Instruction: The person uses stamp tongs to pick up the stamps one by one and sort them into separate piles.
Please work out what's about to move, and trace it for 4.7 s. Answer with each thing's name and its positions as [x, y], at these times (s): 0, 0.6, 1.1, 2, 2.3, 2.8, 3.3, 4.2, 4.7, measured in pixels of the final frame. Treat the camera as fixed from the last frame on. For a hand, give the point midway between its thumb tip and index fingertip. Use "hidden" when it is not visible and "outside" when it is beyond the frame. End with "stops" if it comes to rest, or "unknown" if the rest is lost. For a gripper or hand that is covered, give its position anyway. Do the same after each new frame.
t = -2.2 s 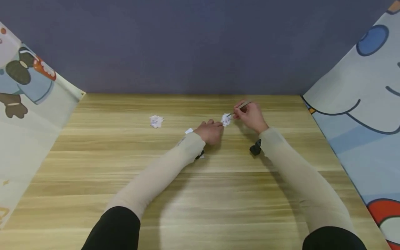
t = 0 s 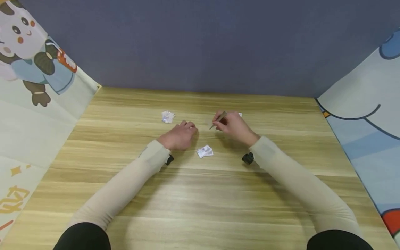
metal stamp tongs: [219, 119] [228, 111] [226, 113] [228, 114] [229, 115] [227, 112] [219, 113] [182, 98] [182, 99]
white stamp with pinkish print: [209, 126] [213, 124] [214, 125] [212, 128] [212, 126] [208, 124] [207, 126] [169, 115] [169, 114]
left hand: [194, 135] [202, 133] [208, 132] [203, 128] [207, 130] [206, 134] [205, 137] [167, 120] [170, 124]
right hand: [215, 123] [224, 113] [222, 115] [224, 116] [227, 118] [223, 114] [216, 114] [178, 100] [179, 101]

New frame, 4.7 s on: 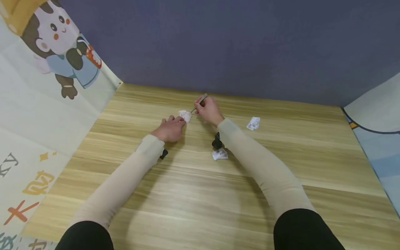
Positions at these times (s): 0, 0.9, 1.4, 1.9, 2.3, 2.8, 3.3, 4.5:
metal stamp tongs: [199, 103] [239, 130] [243, 130] [240, 126] [240, 127] [241, 127] [242, 128] [259, 117]
white stamp with purple print: [219, 153] [220, 151] [224, 144] [226, 142] [226, 142] [228, 142] [229, 143] [242, 131]
white stamp with purple print: [224, 156] [224, 155] [225, 148] [228, 147] [229, 147] [230, 147] [232, 148] [228, 144]
left hand: [184, 126] [214, 155] [218, 148] [219, 147] [220, 149] [220, 149] [220, 150] [229, 139]
right hand: [196, 104] [236, 132] [240, 131] [236, 128] [237, 130] [237, 130] [239, 131] [256, 117]

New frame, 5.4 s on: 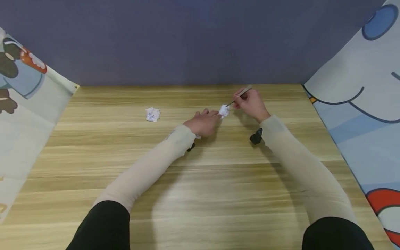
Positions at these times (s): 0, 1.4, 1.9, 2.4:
left hand: [217, 122] [215, 123] [214, 124] [209, 108]

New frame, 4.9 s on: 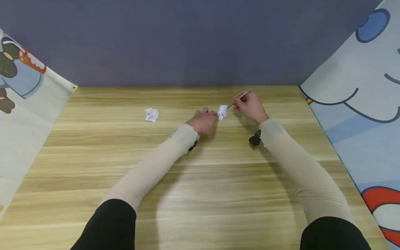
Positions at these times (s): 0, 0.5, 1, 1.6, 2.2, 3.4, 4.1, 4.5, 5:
metal stamp tongs: [239, 99] [217, 107] [208, 109] [188, 100] [223, 93] [228, 106] [209, 120] [214, 110] [230, 104]
white stamp with purple print: [223, 111] [199, 127] [197, 127] [175, 117] [205, 110] [220, 116] [222, 109] hidden hidden
white stamp with purple print: [198, 137] [198, 137] [198, 137] [198, 137] [198, 137] [198, 137] [196, 135] [199, 124] [220, 116]
left hand: [217, 122] [195, 128] [193, 137] [162, 123] [189, 121] [203, 127] [190, 144] [187, 139] [213, 126]
right hand: [236, 99] [215, 109] [205, 113] [184, 102] [217, 95] [225, 109] [206, 123] [211, 111] [229, 105]

